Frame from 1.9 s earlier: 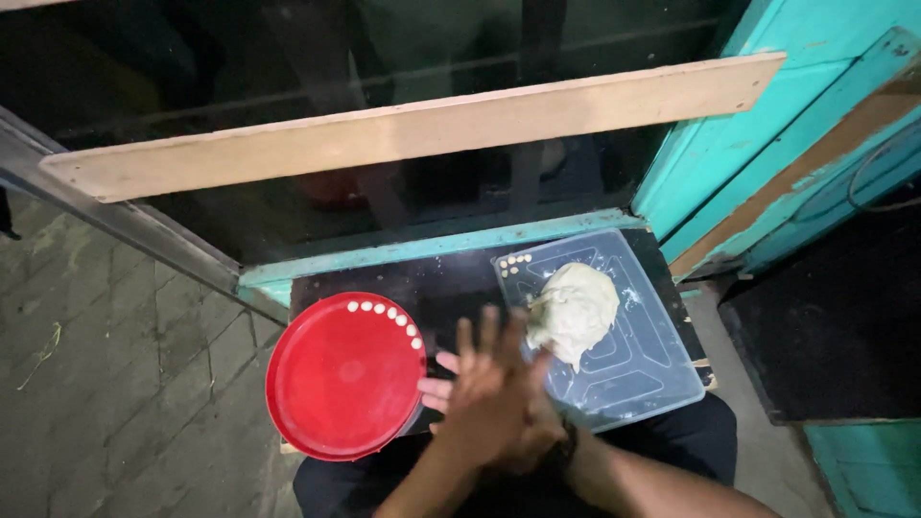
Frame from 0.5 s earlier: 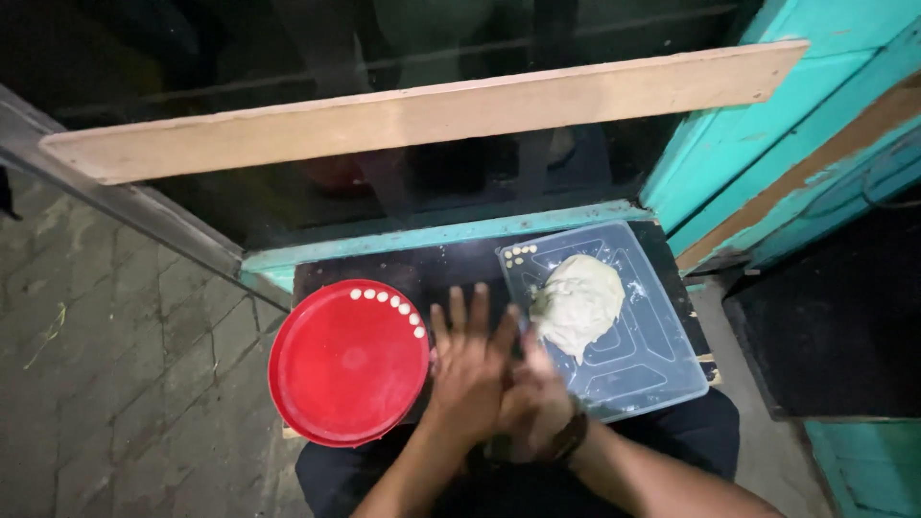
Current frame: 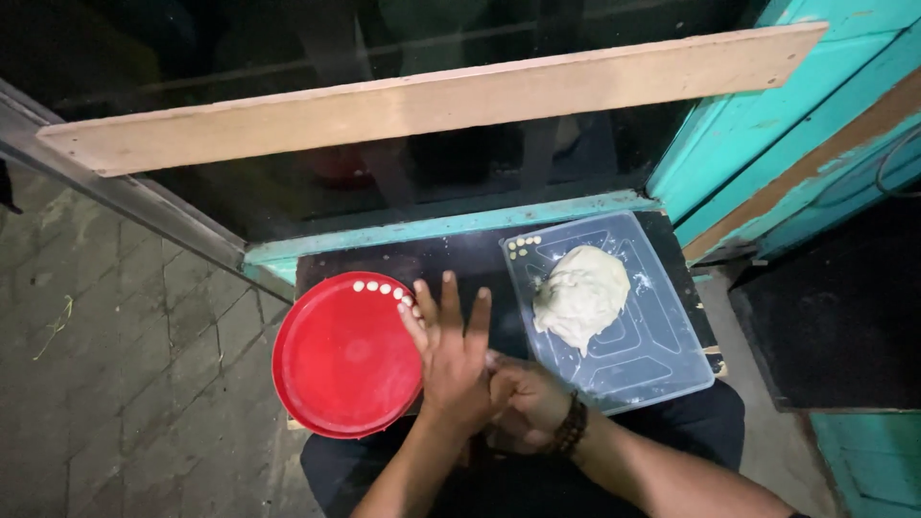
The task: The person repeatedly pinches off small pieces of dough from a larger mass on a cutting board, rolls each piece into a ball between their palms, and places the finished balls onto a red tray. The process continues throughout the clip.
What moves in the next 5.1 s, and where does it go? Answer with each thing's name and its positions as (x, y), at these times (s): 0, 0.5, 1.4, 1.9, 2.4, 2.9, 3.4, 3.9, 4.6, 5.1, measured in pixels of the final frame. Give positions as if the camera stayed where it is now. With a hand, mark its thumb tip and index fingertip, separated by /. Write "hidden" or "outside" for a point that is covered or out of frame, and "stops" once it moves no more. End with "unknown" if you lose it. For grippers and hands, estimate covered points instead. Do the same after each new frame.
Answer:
small dough ball: hidden (494, 361) (425, 335) stops
left hand: (510, 360)/(484, 289) (496, 370)/(495, 356) (426, 340)/(423, 340) (427, 343)/(425, 336) (426, 343)/(426, 342) (425, 362)/(427, 353) (461, 435)/(459, 433) (458, 445)/(462, 432) (459, 437)/(462, 435) (456, 440)/(459, 426)
right hand: (477, 377)/(440, 364) (515, 322)/(461, 332) (539, 337)/(508, 348) (547, 335)/(518, 348) (556, 359)/(545, 363) (580, 360)/(593, 358) (579, 345)/(588, 340) (576, 342)/(581, 344) (573, 348)/(586, 340) (585, 352)/(590, 342)

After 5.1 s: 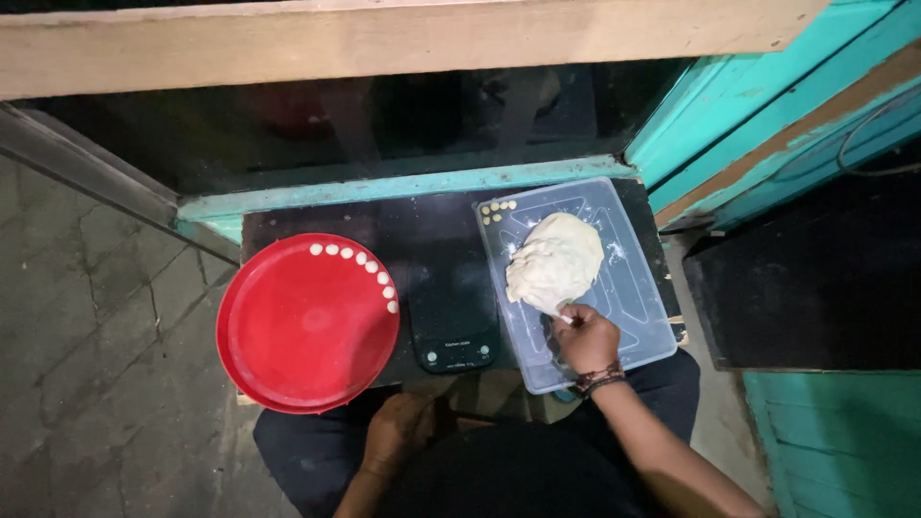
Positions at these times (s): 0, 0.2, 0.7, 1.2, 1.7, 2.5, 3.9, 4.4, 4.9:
small dough ball: (566, 318) (573, 308) (545, 288) (471, 317) (470, 312) (466, 332) (470, 355) hidden hidden
left hand: (429, 412)/(432, 398) (427, 409)/(429, 401) (425, 409)/(428, 406) (423, 408)/(428, 404) (421, 406)/(422, 411) (449, 381)/(442, 344) (476, 367)/(477, 348) (512, 355)/(513, 337) (533, 372)/(530, 327)
right hand: (560, 322)/(565, 312) (566, 313)/(569, 305) (541, 298)/(534, 283) (469, 317)/(467, 316) (481, 302)/(473, 296) (475, 328)/(468, 323) (562, 299)/(547, 276) (507, 288)/(458, 301) (526, 302)/(450, 307)

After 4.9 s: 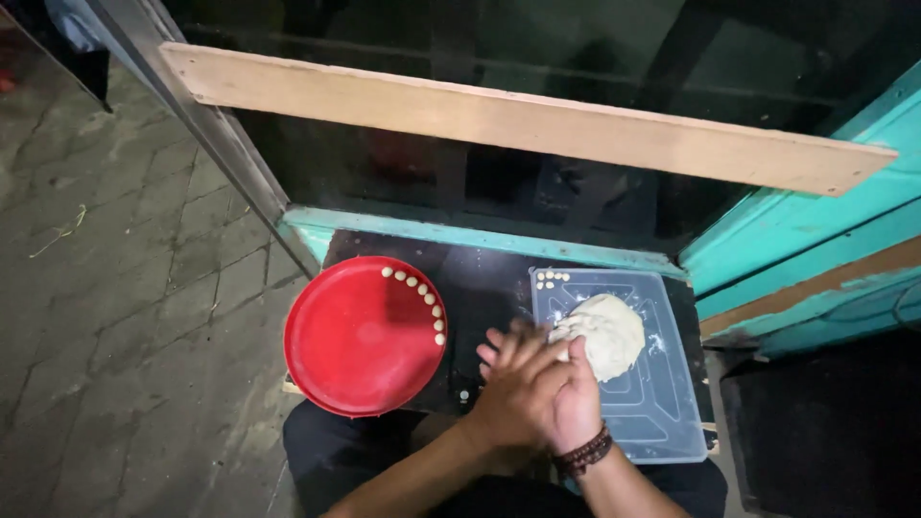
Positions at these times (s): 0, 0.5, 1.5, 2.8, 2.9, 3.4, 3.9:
left hand: (573, 399)/(576, 360) (606, 369)/(551, 333) (592, 444)/(609, 360) (583, 396)/(561, 322) (589, 370)/(558, 329) (579, 424)/(576, 331) (594, 441)/(595, 354)
right hand: (576, 337)/(509, 327) (569, 342)/(500, 326) (591, 337)/(529, 320) (605, 370)/(584, 337) (613, 452)/(613, 354) (561, 352)/(497, 341) (552, 357)/(505, 357)

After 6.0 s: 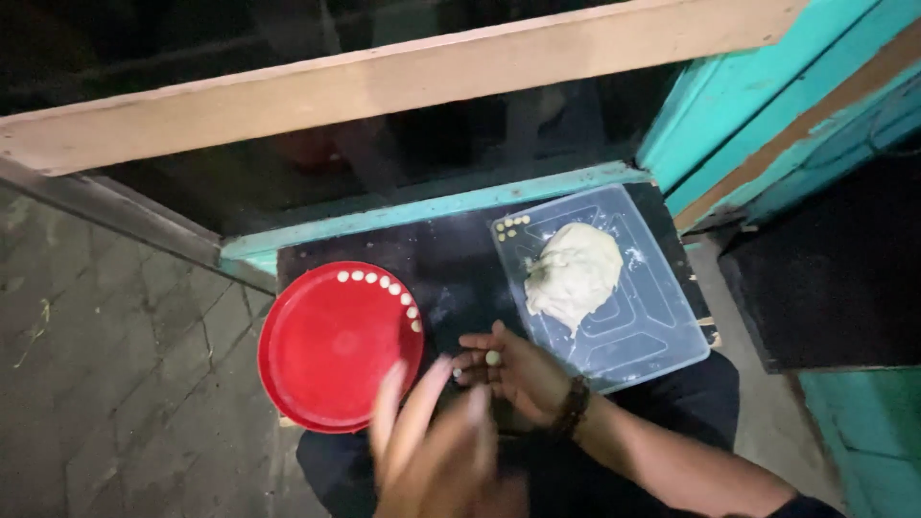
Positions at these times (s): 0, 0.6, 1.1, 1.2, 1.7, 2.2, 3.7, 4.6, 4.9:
small dough ball: (492, 357) (446, 352) (421, 335) (421, 334) (421, 333) (422, 334) (419, 312) stops
left hand: (492, 463)/(493, 430) (449, 357)/(446, 351) (422, 341)/(418, 334) (421, 338)/(419, 335) (422, 340)/(422, 334) (422, 343)/(420, 338) (449, 369)/(445, 375) (455, 427)/(449, 424) (456, 424)/(450, 428)
right hand: (499, 323)/(460, 343) (490, 331)/(476, 324) (513, 325)/(497, 335) (513, 326)/(497, 336) (514, 324)/(499, 332) (538, 338)/(533, 335) (571, 319)/(576, 319) (569, 321)/(575, 324) (578, 319)/(569, 323)

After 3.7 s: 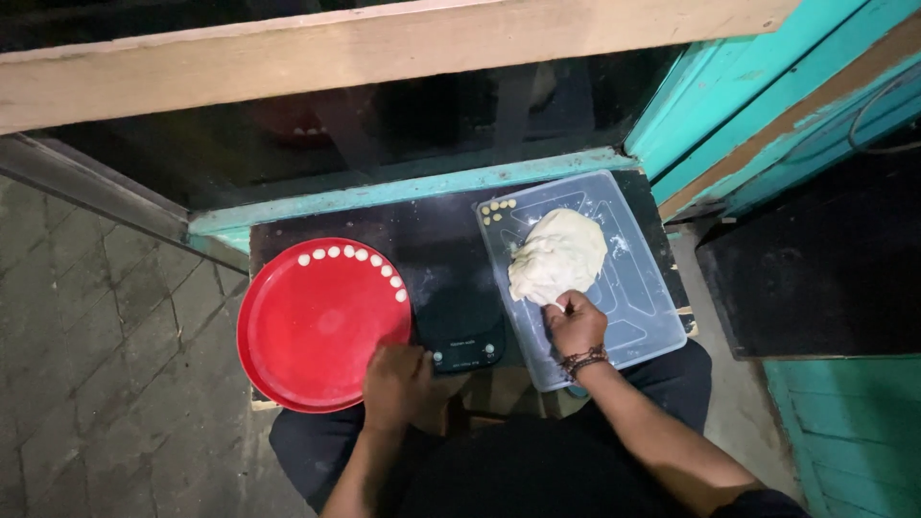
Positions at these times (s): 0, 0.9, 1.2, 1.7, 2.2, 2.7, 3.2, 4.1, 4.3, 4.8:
small dough piece: hidden hidden hidden hidden hidden (555, 318) (489, 315) (469, 313) stops
left hand: (428, 355)/(423, 361) (432, 412)/(427, 409) (434, 410)/(428, 413) (432, 409)/(427, 410) (430, 409)/(428, 410) (429, 406)/(427, 412) (429, 407)/(429, 406) (428, 406)/(424, 403) (427, 407)/(427, 399) (429, 407)/(427, 416)
right hand: (552, 307)/(557, 306) (550, 308)/(556, 311) (560, 306)/(550, 311) (564, 323)/(569, 314) (554, 320)/(556, 322) (563, 339)/(548, 328) (489, 314)/(477, 306) (485, 311)/(467, 310) (501, 305)/(482, 297) (473, 318)/(470, 303)

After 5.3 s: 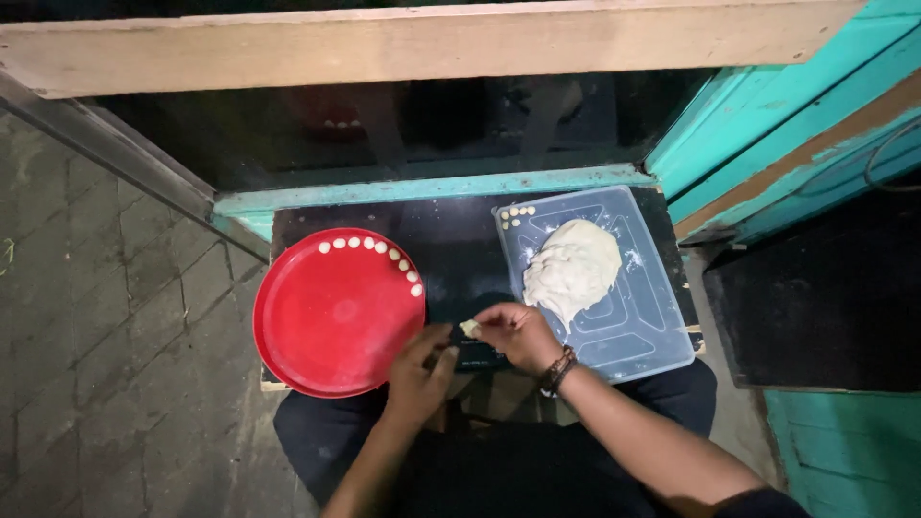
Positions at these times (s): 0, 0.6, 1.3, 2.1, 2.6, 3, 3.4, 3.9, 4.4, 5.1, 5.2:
small dough piece: (469, 328) (482, 345) (483, 372) (479, 355) (498, 363) hidden hidden hidden hidden hidden hidden
left hand: (452, 350)/(449, 328) (491, 347)/(486, 336) (491, 371)/(484, 379) (481, 366)/(476, 345) (507, 359)/(491, 317) (485, 355)/(494, 318) (488, 310)/(494, 285) (500, 312)/(512, 289) (603, 425)/(605, 329) (605, 434)/(606, 336) (589, 408)/(582, 307)
right hand: (474, 331)/(473, 323) (487, 335)/(484, 328) (497, 366)/(496, 360) (577, 287)/(564, 273) (497, 364)/(488, 356) (508, 336)/(495, 329) (533, 306)/(489, 302) (517, 314)/(512, 336) (541, 286)/(508, 289) (573, 307)/(493, 277) (567, 347)/(493, 291)

